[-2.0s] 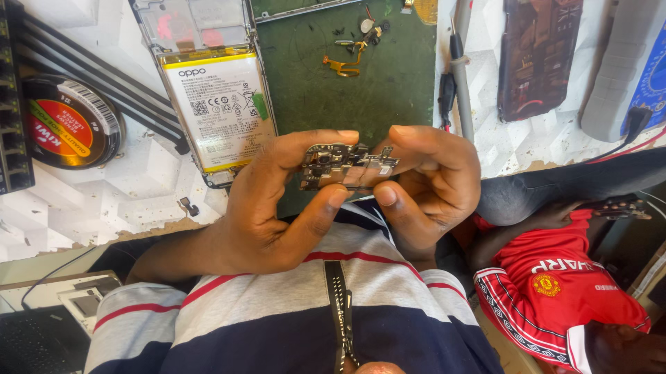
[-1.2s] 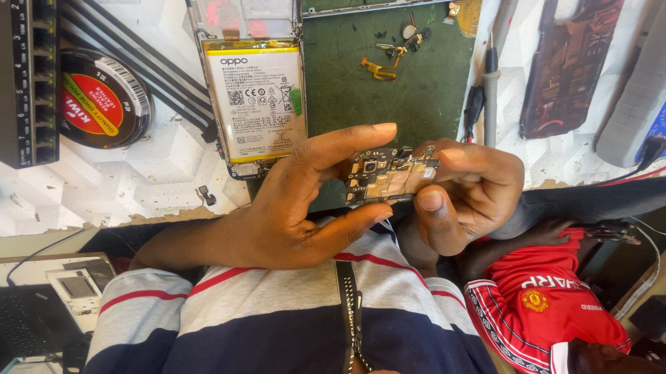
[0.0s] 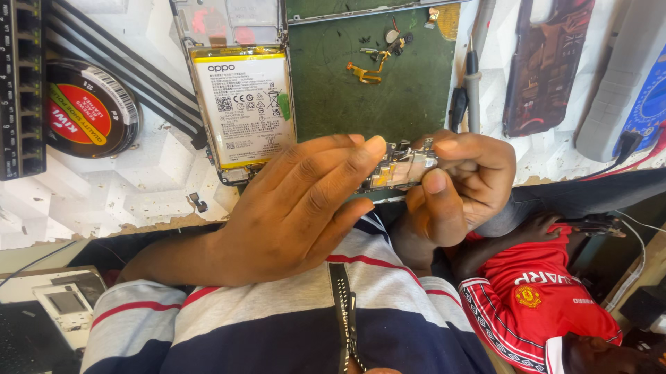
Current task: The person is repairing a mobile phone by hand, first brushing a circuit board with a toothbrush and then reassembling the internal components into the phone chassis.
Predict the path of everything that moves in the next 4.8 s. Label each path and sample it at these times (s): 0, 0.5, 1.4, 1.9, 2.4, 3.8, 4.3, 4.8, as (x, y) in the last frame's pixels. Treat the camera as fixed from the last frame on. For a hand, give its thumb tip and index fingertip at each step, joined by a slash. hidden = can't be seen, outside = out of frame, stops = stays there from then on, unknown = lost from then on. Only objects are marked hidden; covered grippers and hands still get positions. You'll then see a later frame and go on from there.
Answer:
small phone circuit board: (395, 166) (374, 162) (364, 149) (382, 160) (378, 138) (361, 157) (363, 153) (360, 138)
left hand: (370, 205)/(371, 146) (366, 190)/(349, 138) (358, 176)/(353, 124) (358, 196)/(356, 145) (344, 189)/(351, 156) (325, 169)/(334, 142) (324, 164)/(332, 132) (333, 168)/(329, 127)
right hand: (442, 174)/(462, 145) (445, 152)/(461, 134) (468, 152)/(503, 131) (416, 146)/(434, 127) (420, 121)/(424, 112) outside outside outside

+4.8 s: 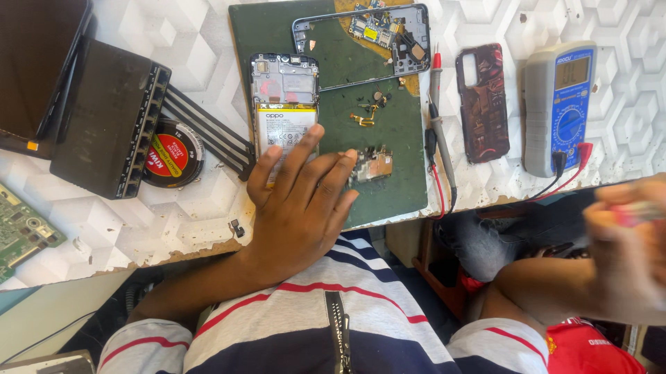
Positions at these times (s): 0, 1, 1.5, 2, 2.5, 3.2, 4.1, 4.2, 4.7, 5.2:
pink toothbrush: (637, 213) (452, 221) (462, 218) (453, 216) (457, 220) (396, 222) (389, 225) (387, 225) (387, 233) (383, 244)
left hand: (352, 192)/(350, 158) (369, 216)/(374, 199) (364, 207)/(369, 201) (364, 200)/(379, 191) (366, 200)/(373, 201) (373, 197)/(363, 196) (360, 190)/(362, 178) (365, 191)/(362, 178) (362, 204)/(358, 202) (360, 220)/(347, 213)
right hand: (549, 173)/(577, 173) (381, 219)/(408, 199) (383, 213)/(392, 197) (393, 203)/(416, 190) (393, 210)/(407, 200) (374, 221)/(386, 192) (379, 217)/(384, 188) (377, 218)/(383, 189) (371, 231)/(382, 204) (371, 243)/(382, 221)

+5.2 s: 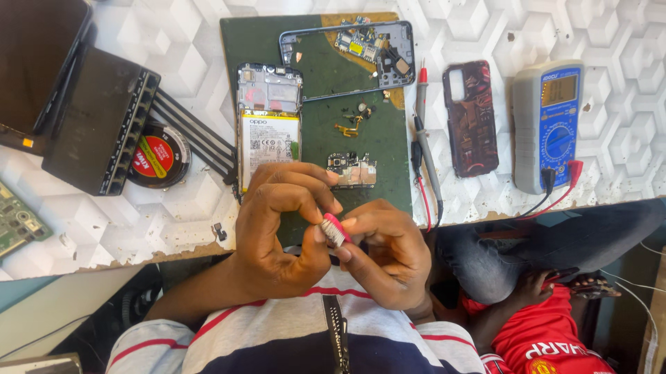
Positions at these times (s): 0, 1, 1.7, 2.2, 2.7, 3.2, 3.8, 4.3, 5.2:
small phone circuit board: (352, 170) (352, 170) (352, 170) (352, 170) (352, 170) (352, 170) (342, 185) (345, 184) (343, 171)
pink toothbrush: (353, 245) (349, 250) (308, 255) (287, 257) (387, 252) (392, 235) (385, 225) (384, 221) (418, 238)
left hand: (328, 218)/(312, 210) (320, 231)/(312, 216) (281, 245)/(266, 225) (256, 244)/(251, 229) (301, 280)/(294, 268) (349, 187)/(330, 148) (351, 191)/(346, 185) (349, 190)/(345, 183) (333, 187)/(324, 173)
right hand: (346, 246)/(355, 224) (340, 251)/(351, 229) (304, 253)/(312, 235) (287, 261)/(292, 245) (392, 238)/(414, 219) (387, 220)/(398, 198) (373, 218)/(381, 196) (375, 214)/(381, 187) (399, 223)/(396, 191)

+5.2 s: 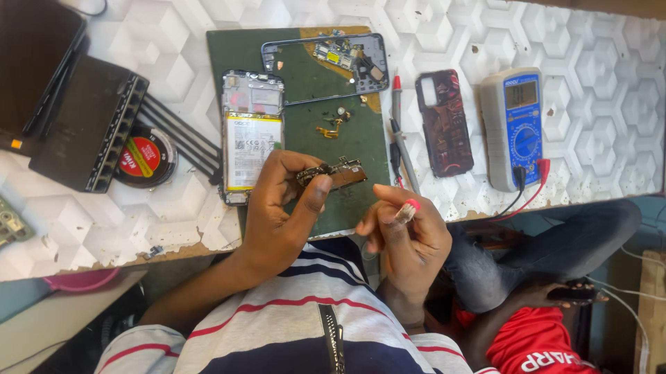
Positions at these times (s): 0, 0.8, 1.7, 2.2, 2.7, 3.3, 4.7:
small phone circuit board: (333, 175) (329, 178) (309, 172) (317, 175) (323, 175) (339, 192) (336, 201)
pink toothbrush: (404, 229) (378, 208) (366, 210) (366, 207) (380, 205) (373, 205) (360, 248)
left hand: (324, 185)/(315, 173) (326, 191)/(320, 163) (324, 184)/(313, 165) (325, 186)/(316, 166) (324, 187)/(316, 155) (340, 203)/(341, 153) (327, 202)/(326, 194)
right hand: (386, 215)/(382, 188) (362, 199)/(363, 184) (356, 204)/(364, 195) (353, 203)/(362, 196) (379, 202)/(383, 191) (368, 195)/(363, 181) (358, 232)/(361, 231)

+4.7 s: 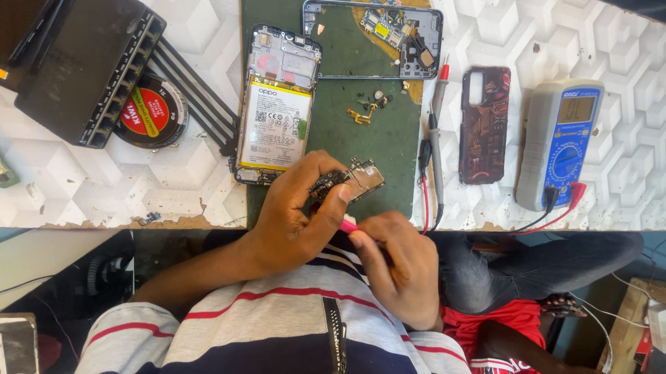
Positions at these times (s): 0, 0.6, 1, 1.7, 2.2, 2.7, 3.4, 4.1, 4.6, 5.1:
small phone circuit board: (349, 184) (349, 200) (367, 207) (365, 206) (363, 211) (367, 213) (384, 204) (385, 201) (379, 200) (381, 204)
pink toothbrush: (370, 243) (404, 216) (413, 213) (411, 223) (406, 228) (412, 224) (423, 219) (423, 211) (423, 202) (424, 202)
left hand: (344, 190)/(343, 180) (343, 204)/(346, 197) (330, 204)/(341, 201) (331, 200)/(330, 197) (333, 203)/(325, 201) (328, 203)/(330, 204) (342, 216)/(339, 208) (346, 214)/(346, 207) (352, 217)/(356, 200) (340, 205)/(350, 185)
right hand: (370, 225)/(375, 225) (400, 219)/(404, 196) (408, 209)/(402, 205) (401, 220)/(405, 215) (390, 227)/(395, 228) (407, 224)/(405, 224) (418, 219)/(417, 216) (419, 210)/(420, 206) (421, 204)/(413, 203) (421, 198)/(411, 193)

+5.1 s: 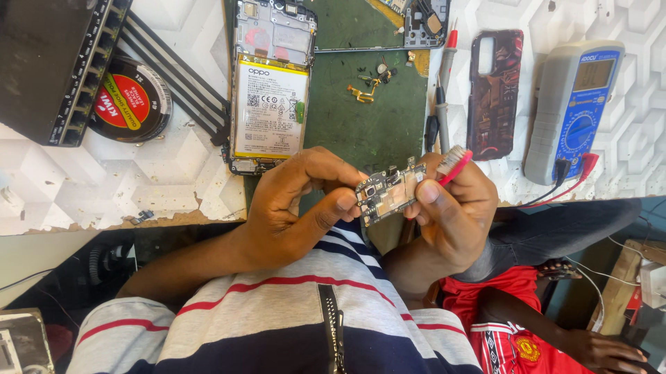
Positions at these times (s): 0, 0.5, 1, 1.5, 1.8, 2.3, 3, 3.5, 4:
small phone circuit board: (391, 193) (361, 221) (364, 235) (358, 225) (355, 216) (350, 237) (349, 223) (352, 217) (355, 211)
pink toothbrush: (437, 188) (416, 190) (410, 234) (402, 231) (399, 229) (400, 236) (395, 247) (402, 239) (404, 237)
left hand: (348, 199)/(357, 175) (347, 233)/(343, 217) (349, 234)/(352, 208) (347, 224)/(346, 203) (344, 218)/(344, 200) (333, 232)/(333, 220) (343, 219)/(339, 208) (347, 216)/(346, 206) (348, 218)/(347, 203)
right hand: (434, 183)/(423, 178) (392, 191)/(387, 173) (380, 234)/(373, 219) (373, 224)/(371, 209) (363, 216)/(370, 207) (362, 228)/(364, 219) (354, 228)/(365, 209) (356, 223)/(371, 206) (360, 222)/(372, 201)

